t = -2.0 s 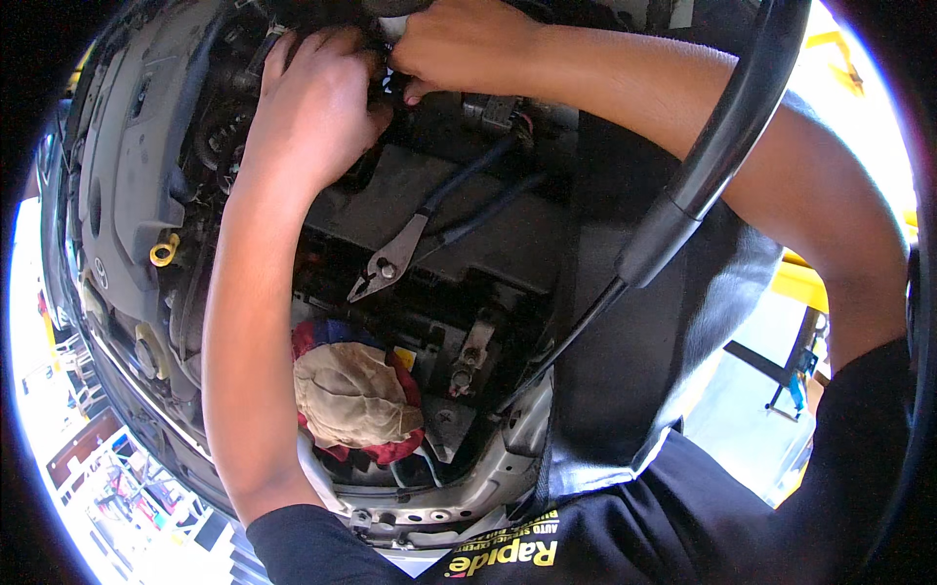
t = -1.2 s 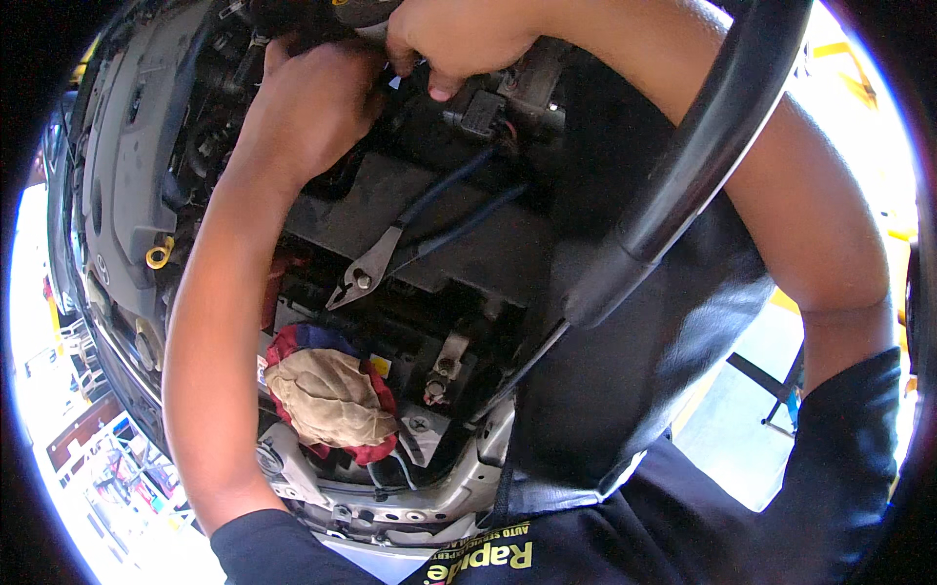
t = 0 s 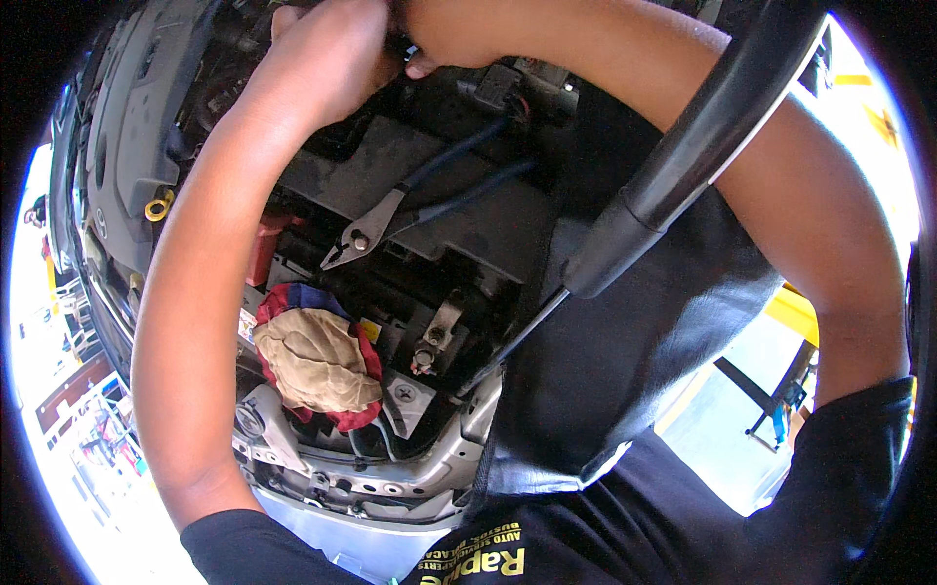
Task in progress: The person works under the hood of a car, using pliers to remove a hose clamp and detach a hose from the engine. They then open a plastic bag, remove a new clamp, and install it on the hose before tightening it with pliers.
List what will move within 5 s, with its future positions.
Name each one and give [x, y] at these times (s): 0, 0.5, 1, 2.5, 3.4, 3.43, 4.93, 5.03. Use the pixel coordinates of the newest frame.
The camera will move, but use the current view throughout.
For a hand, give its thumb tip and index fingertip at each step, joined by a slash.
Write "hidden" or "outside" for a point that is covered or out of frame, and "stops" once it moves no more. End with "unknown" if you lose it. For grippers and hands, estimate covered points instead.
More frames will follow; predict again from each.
left hand: [365, 62]/[360, 42] [386, 43]/[362, 18] [360, 38]/[375, 0] [377, 49]/[374, 25] [317, 204]/[320, 182] [321, 205]/[324, 182] [246, 170]/[250, 163] [215, 145]/[233, 142]
right hand: [423, 65]/[441, 35] [412, 38]/[423, 24] [424, 39]/[429, 30] [462, 61]/[469, 34] [380, 50]/[412, 62] [378, 48]/[409, 61] [448, 69]/[453, 58] [456, 66]/[459, 55]

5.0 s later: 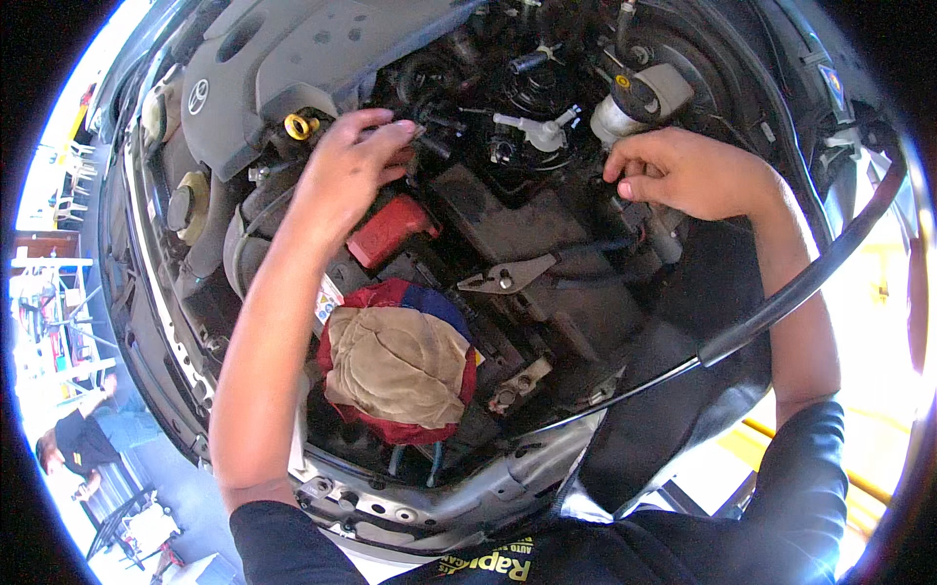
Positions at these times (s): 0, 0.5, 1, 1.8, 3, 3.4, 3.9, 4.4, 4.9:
short black rubber hose with spring clamp: [425, 139] [425, 113] [414, 97] [418, 103] [415, 108] [409, 94] hidden hidden hidden
curved black rubber hose with spring clamp: hidden hidden [467, 49] [481, 86] [465, 123] [465, 123] [460, 123] [463, 115] [463, 116]
left hand: [405, 117]/[406, 125] [412, 76]/[420, 90] [408, 62]/[426, 77] [409, 73]/[440, 78] [419, 96]/[430, 94] [425, 124]/[416, 121] [452, 131]/[460, 101] [460, 127]/[468, 100] [470, 128]/[469, 104]
right hand: [623, 190]/[619, 178] [619, 174]/[603, 154] [508, 35]/[498, 25] [506, 47]/[489, 49] [509, 33]/[511, 34] [623, 98]/[611, 89] [649, 140]/[633, 125] [629, 160]/[613, 145] [529, 145]/[538, 120]

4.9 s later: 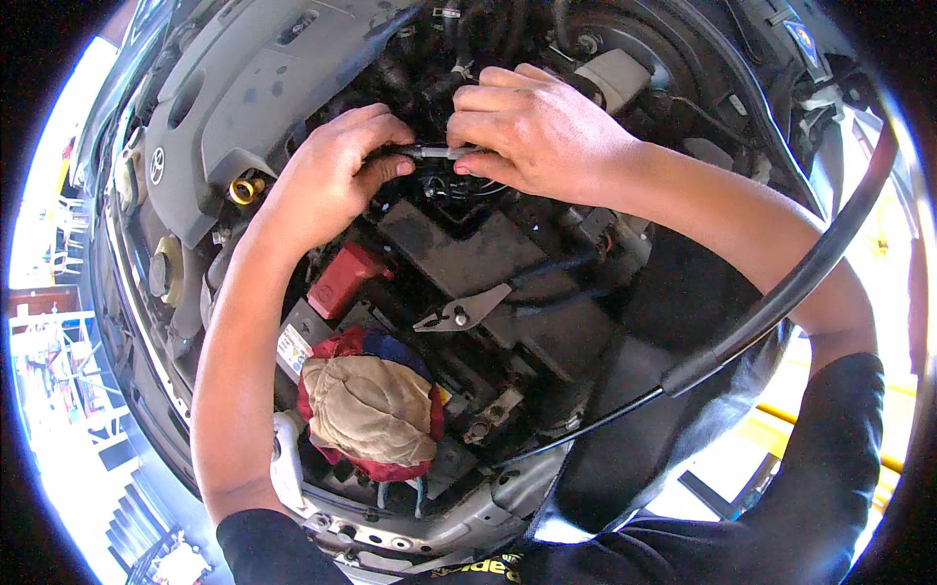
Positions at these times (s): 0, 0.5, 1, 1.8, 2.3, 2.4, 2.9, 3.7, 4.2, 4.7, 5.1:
curved black rubber hose with spring clamp: [398, 151] [403, 150] [414, 149] [418, 150] [394, 150] [394, 151] [403, 149] [391, 151] stops
left hand: [406, 163]/[401, 138] [405, 158]/[405, 136] [406, 157]/[412, 131] [414, 166]/[421, 120] [357, 121]/[368, 156] [370, 120]/[366, 161] [389, 120]/[400, 137] [472, 81]/[458, 77] [494, 7]/[480, 10] [464, 7]/outside [451, 38]/[434, 40]
right hand: [468, 170]/[474, 142] [460, 165]/[470, 151] [457, 164]/[464, 151] [453, 166]/[461, 151] [472, 154]/[473, 121] [476, 165]/[482, 138] [462, 171]/[479, 153] [518, 93]/[518, 79] [551, 45]/[566, 46] [557, 42]/[571, 45] [550, 49]/[557, 52]

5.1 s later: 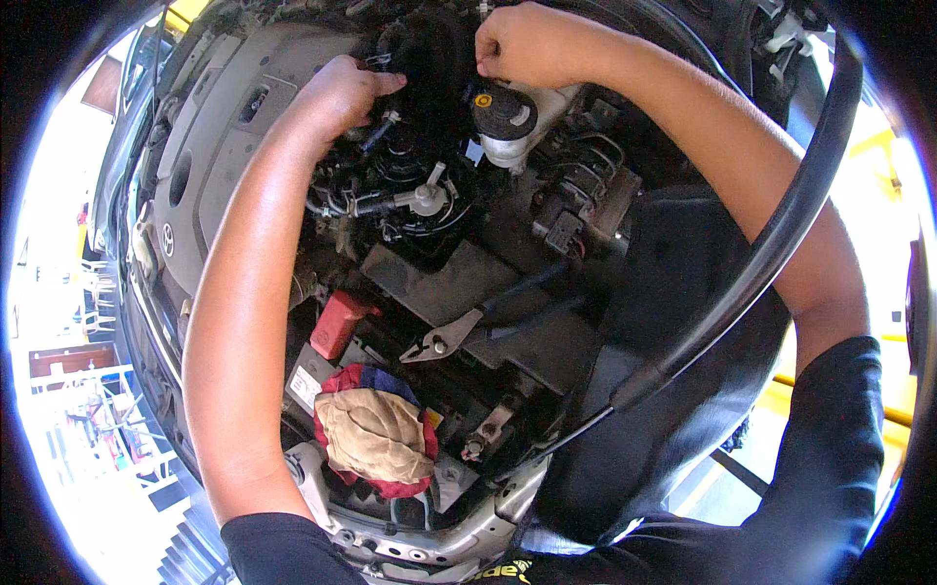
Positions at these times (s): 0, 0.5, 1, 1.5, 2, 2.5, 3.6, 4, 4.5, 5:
long black rubber hose with spring clamp: [381, 129] [440, 108] [468, 160] [462, 130] [455, 140] [457, 140] [455, 141] [453, 153] [453, 151] [451, 140]
arched black rubber hose with spring clamp: [384, 61] [424, 33] [388, 81] [378, 54] [391, 52] hidden [388, 66] [390, 51] [388, 56] [387, 62]
left hand: [395, 80]/[384, 83] [429, 50]/[419, 35] [397, 97]/[393, 75] [380, 72]/[368, 51] [386, 61]/[376, 45] [400, 71]/[393, 65] [382, 77]/[380, 58] [391, 65]/[383, 46] [388, 59]/[369, 65] [388, 58]/[369, 75]
right hand: [487, 66]/[499, 65] [430, 85]/[454, 89] [460, 152]/[463, 115] [451, 114]/[456, 96] [447, 126]/[463, 109] [465, 130]/[458, 114] [434, 142]/[449, 125] [459, 137]/[461, 132] [467, 129]/[464, 121] [479, 120]/[471, 114]

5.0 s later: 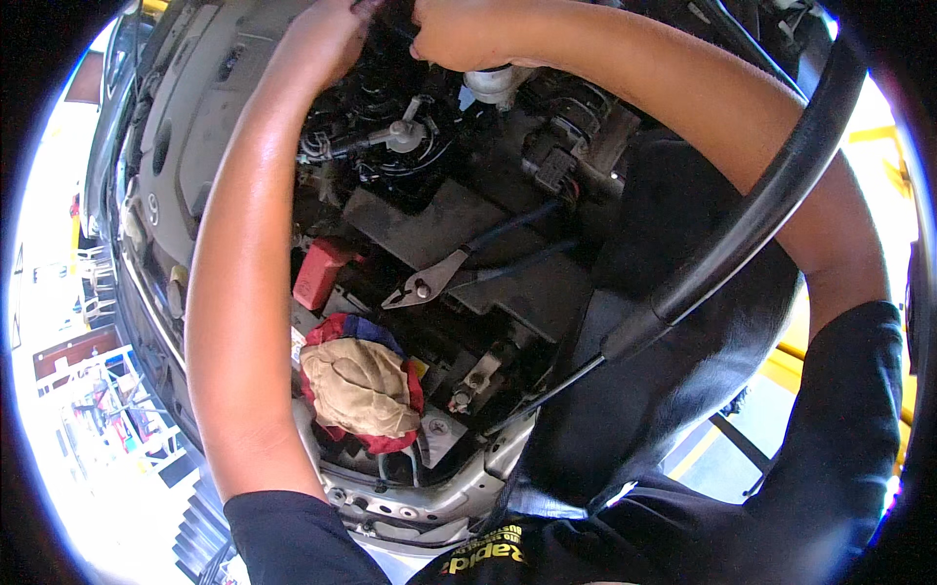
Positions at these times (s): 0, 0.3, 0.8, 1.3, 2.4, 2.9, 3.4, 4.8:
blue-handled slip-joint pliers: [471, 263] [471, 263] [471, 263] [471, 263] [471, 263] [471, 263] [471, 263] [459, 134]
arched black rubber hose with spring clamp: [366, 7] [331, 26] hidden hidden hidden hidden hidden [352, 27]
left hand: [367, 4]/[348, 22] [349, 21]/[336, 23] [426, 76]/[407, 57] [419, 95]/[403, 84] [352, 47]/[350, 41] [323, 60]/[318, 52] [375, 20]/[343, 26] [433, 155]/[416, 121]
right hand: [465, 60]/[458, 55] [401, 41]/[409, 10] [413, 24]/outside [433, 46]/[427, 39] [445, 81]/[453, 62] [433, 69]/[459, 55] [440, 17]/[468, 12] [449, 104]/[451, 124]

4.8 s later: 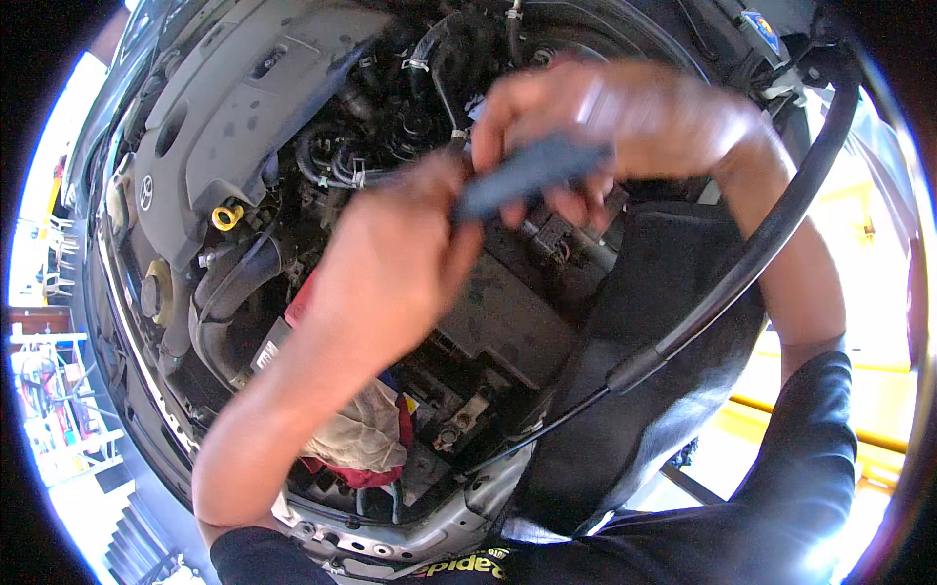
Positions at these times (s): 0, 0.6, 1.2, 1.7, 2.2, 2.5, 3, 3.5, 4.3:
blue-handled slip-joint pliers: [490, 190] [384, 19] [388, 13] [394, 14] [395, 15] [395, 16] [397, 21] [388, 30] [345, 78]
left hand: [475, 205]/[461, 171] outside outside outside outside outside outside [389, 56]/[389, 46] [379, 78]/[391, 72]
right hand: [534, 170]/[499, 182] outside outside outside outside outside outside outside [224, 37]/[255, 83]

